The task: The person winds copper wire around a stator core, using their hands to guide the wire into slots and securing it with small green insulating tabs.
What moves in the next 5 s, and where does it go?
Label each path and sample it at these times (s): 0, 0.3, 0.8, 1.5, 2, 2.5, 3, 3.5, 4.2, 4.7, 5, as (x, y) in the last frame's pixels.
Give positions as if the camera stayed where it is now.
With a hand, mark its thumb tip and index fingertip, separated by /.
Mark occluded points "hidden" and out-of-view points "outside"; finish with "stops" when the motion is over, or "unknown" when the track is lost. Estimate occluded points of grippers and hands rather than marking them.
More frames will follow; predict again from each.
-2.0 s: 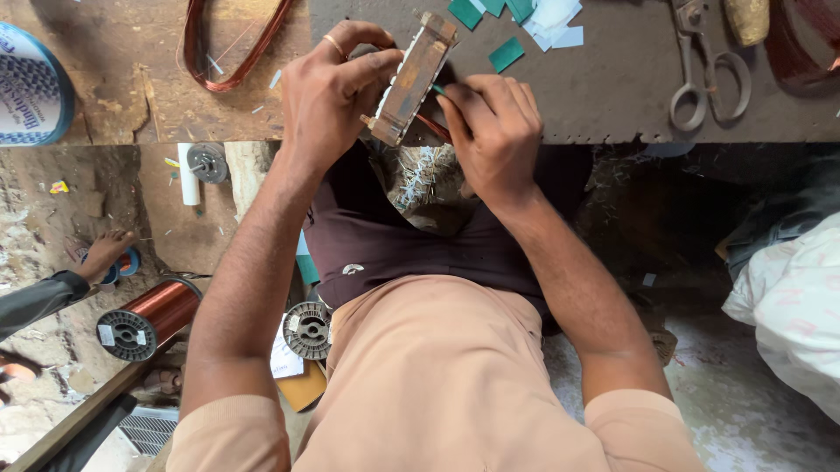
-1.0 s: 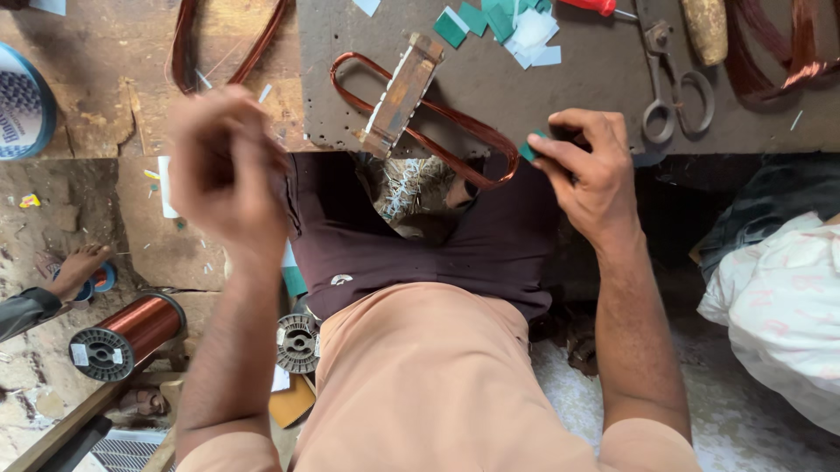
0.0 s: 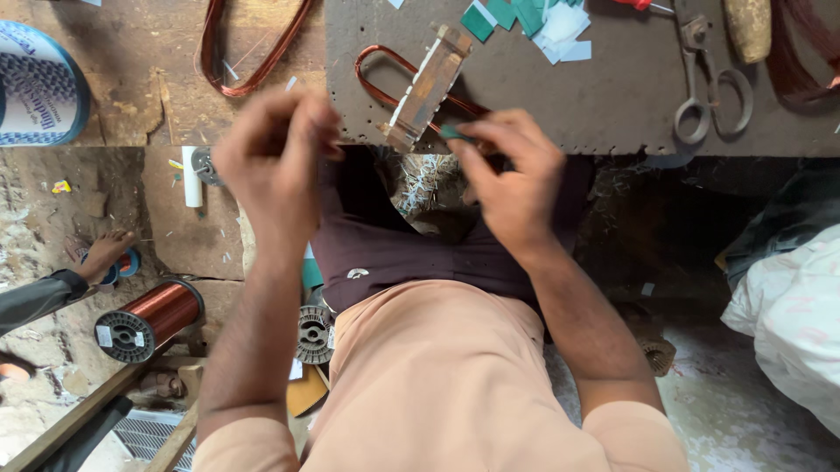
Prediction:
rusty metal stator core: (428, 88) (424, 85) (428, 85) (425, 89) (422, 81) (460, 71) (460, 71) (460, 71) (460, 86) (460, 92) (442, 79)
copper wire coil: (444, 105) (444, 105) (457, 92) (453, 115) (482, 137) (496, 144) (541, 138) (501, 149) (516, 90) (490, 104) (478, 95)
small green insulating tab: (451, 132) (437, 123) (439, 118) hidden hidden hidden hidden hidden hidden hidden hidden
left hand: (319, 102)/(326, 97) (375, 103)/(393, 87) (368, 112)/(398, 91) (360, 54)/(361, 27) (394, 74)/(402, 64) unknown
right hand: (457, 147)/(463, 133) (439, 131)/(449, 122) (444, 129)/(456, 114) (547, 172)/(542, 159) (564, 192)/(558, 183) (580, 187)/(583, 177) (620, 156)/(622, 151) (560, 175)/(541, 170) (546, 80)/(528, 69) (447, 139)/(448, 128) (438, 130)/(437, 115)

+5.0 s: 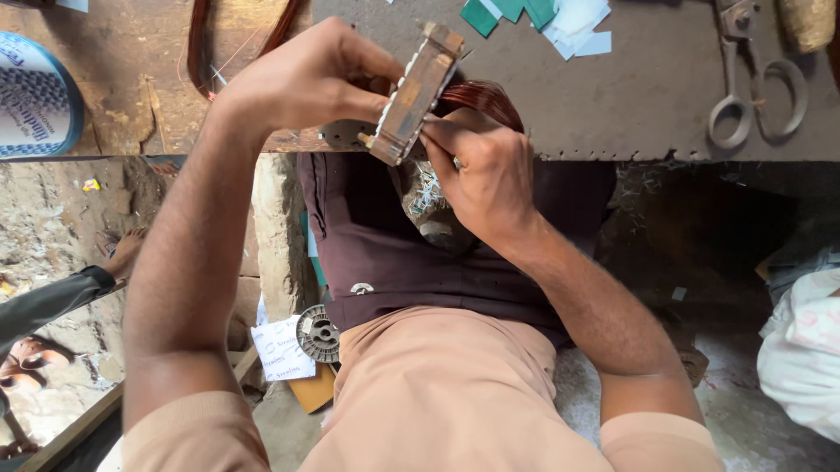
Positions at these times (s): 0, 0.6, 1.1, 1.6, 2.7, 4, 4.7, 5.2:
rusty metal stator core: (416, 94) (412, 89) (414, 95) (417, 92) (398, 95) (408, 109) stops
copper wire coil: (470, 100) (464, 93) (459, 94) (438, 84) (419, 90) (444, 132) (441, 138) (433, 143)
left hand: (401, 117)/(412, 90) (388, 94)/(395, 82) (393, 103)/(392, 92) (379, 79)/(361, 80) (384, 88)/(395, 69) (378, 100)/(399, 83) (382, 103)/(402, 89) (387, 92)/(414, 79)
right hand: (425, 141)/(423, 124) (423, 139)/(427, 125) (424, 140)/(429, 126) (420, 146)/(427, 129) (440, 157)/(432, 120) (478, 150)/(492, 112) (457, 112)/(459, 103) (441, 116)/(442, 101)

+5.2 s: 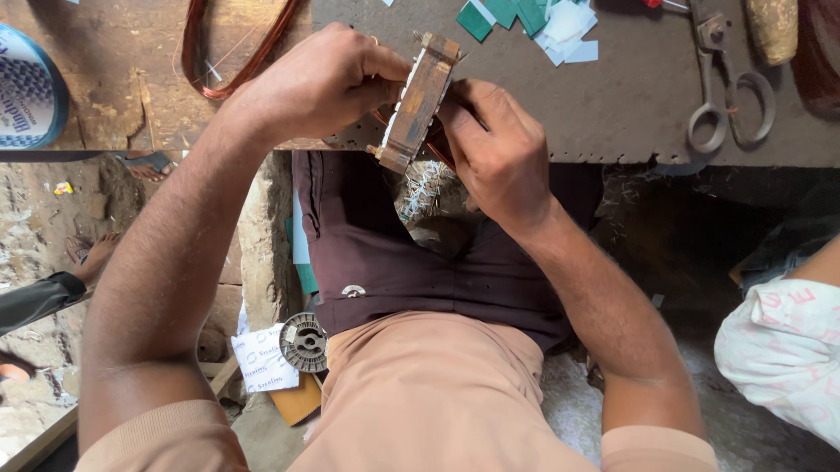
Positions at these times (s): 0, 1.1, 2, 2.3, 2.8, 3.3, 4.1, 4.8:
rusty metal stator core: (417, 104) (420, 105) (417, 105) (420, 105) (428, 102) (426, 106) (408, 120) (423, 119)
copper wire coil: (438, 142) (440, 134) (439, 129) (461, 143) (465, 109) (459, 155) (476, 142) (459, 132)
left hand: (395, 91)/(421, 79) (405, 85)/(406, 78) (400, 82)/(418, 43) (407, 76)/(443, 32) (404, 92)/(410, 78) (414, 76)/(434, 48) (441, 88)/(444, 41) (440, 95)/(468, 56)
right hand: (447, 116)/(449, 100) (455, 109)/(454, 94) (460, 111)/(455, 97) (505, 135)/(504, 122) (442, 147)/(438, 138) (510, 196)/(507, 173) (547, 181)/(529, 167) (488, 152)/(473, 160)

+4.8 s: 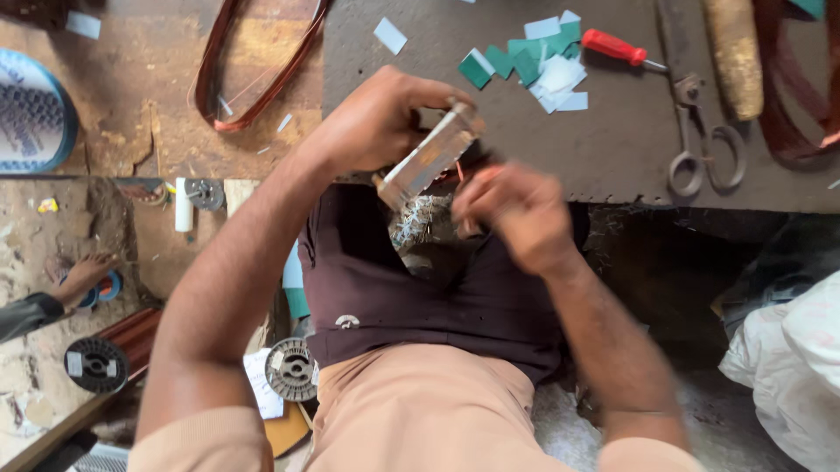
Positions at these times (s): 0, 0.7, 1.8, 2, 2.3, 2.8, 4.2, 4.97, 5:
rusty metal stator core: (430, 157) (434, 143) (439, 144) (442, 147) (436, 140) (435, 144) (437, 152) stops
copper wire coil: (465, 170) (440, 140) (439, 141) (437, 134) (434, 132) (429, 137) (427, 142) (434, 150) (434, 150)
small pale blue insulating tab: (571, 101) (571, 101) (571, 101) (571, 101) (571, 101) (571, 101) (571, 101) (532, 187) (531, 199)
left hand: (446, 137)/(474, 104) (413, 142)/(400, 109) (417, 150)/(426, 141) (421, 155)/(426, 143) (416, 146)/(423, 134) (408, 151)/(408, 142) (418, 150)/(443, 117) (385, 118)/(362, 86) (385, 139)/(366, 118)
right hand: (492, 190)/(478, 197) (440, 190)/(441, 176) (442, 180)/(450, 173) (445, 183)/(456, 174) (441, 179)/(450, 165) (439, 183)/(448, 167) (444, 181)/(444, 182) (519, 205)/(533, 183) (519, 208)/(531, 192)

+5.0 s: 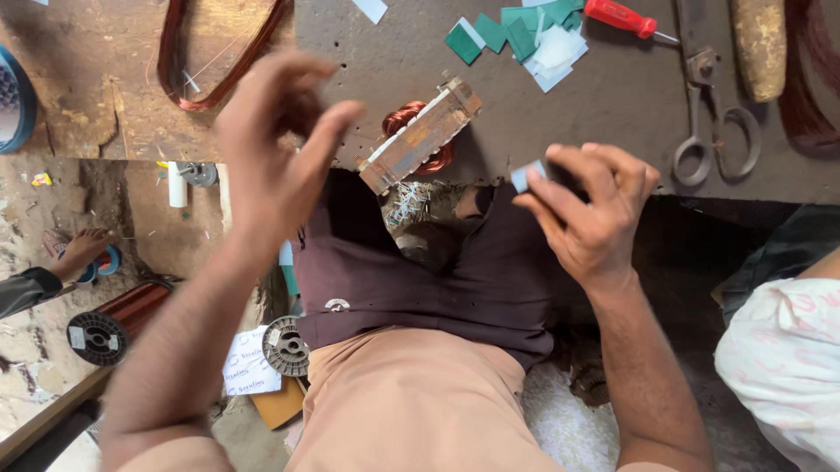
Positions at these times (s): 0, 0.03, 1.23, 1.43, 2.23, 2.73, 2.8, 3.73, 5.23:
copper wire coil: (417, 136) (417, 136) (417, 136) (417, 136) (415, 129) (426, 130) (424, 130) (441, 144) (441, 132)
small pale blue insulating tab: (528, 176) (526, 188) (421, 177) (419, 182) hidden hidden hidden hidden hidden
left hand: (360, 101)/(331, 64) (360, 126)/(337, 102) (290, 126)/(294, 125) (328, 123)/(331, 121) (409, 149)/(409, 99) (404, 125)/(417, 105) (398, 126)/(413, 104) (398, 130)/(426, 39) (391, 107)/(437, 35)
right hand: (513, 195)/(529, 172) (513, 198)/(525, 182) (428, 183)/(432, 176) (428, 182)/(434, 175) (425, 182)/(433, 171) (428, 181)/(433, 176) (424, 183)/(433, 173) (452, 130)/(461, 100) (435, 139)/(445, 108)

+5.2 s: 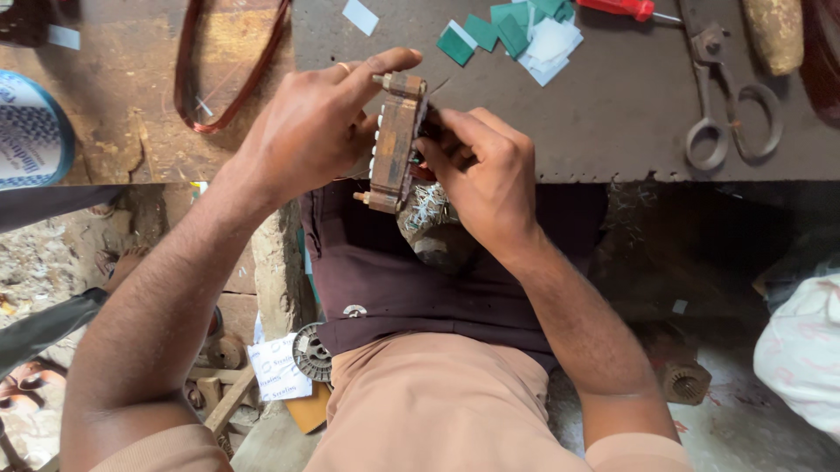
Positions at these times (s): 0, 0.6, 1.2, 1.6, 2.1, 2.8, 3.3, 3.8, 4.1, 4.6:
copper wire coil: (428, 142) (427, 142) (426, 139) (433, 142) (432, 147) (429, 152) (431, 156) (430, 154) (422, 161) (420, 158)
left hand: (381, 120)/(415, 48) (371, 118)/(404, 61) (385, 143)/(383, 66) (393, 127)/(405, 140) (400, 116)/(403, 144) (401, 135)/(402, 153) (386, 144)/(388, 115) (391, 146)/(403, 119) (391, 137)/(401, 120) (378, 119)/(379, 108)
right hand: (425, 148)/(432, 117) (450, 126)/(445, 102) (425, 141)/(436, 62) (431, 150)/(452, 112) (426, 173)/(438, 179) (452, 169)/(439, 152) (446, 146)/(438, 127) (440, 138)/(439, 123) (433, 142)/(438, 119) (420, 153)/(436, 115)

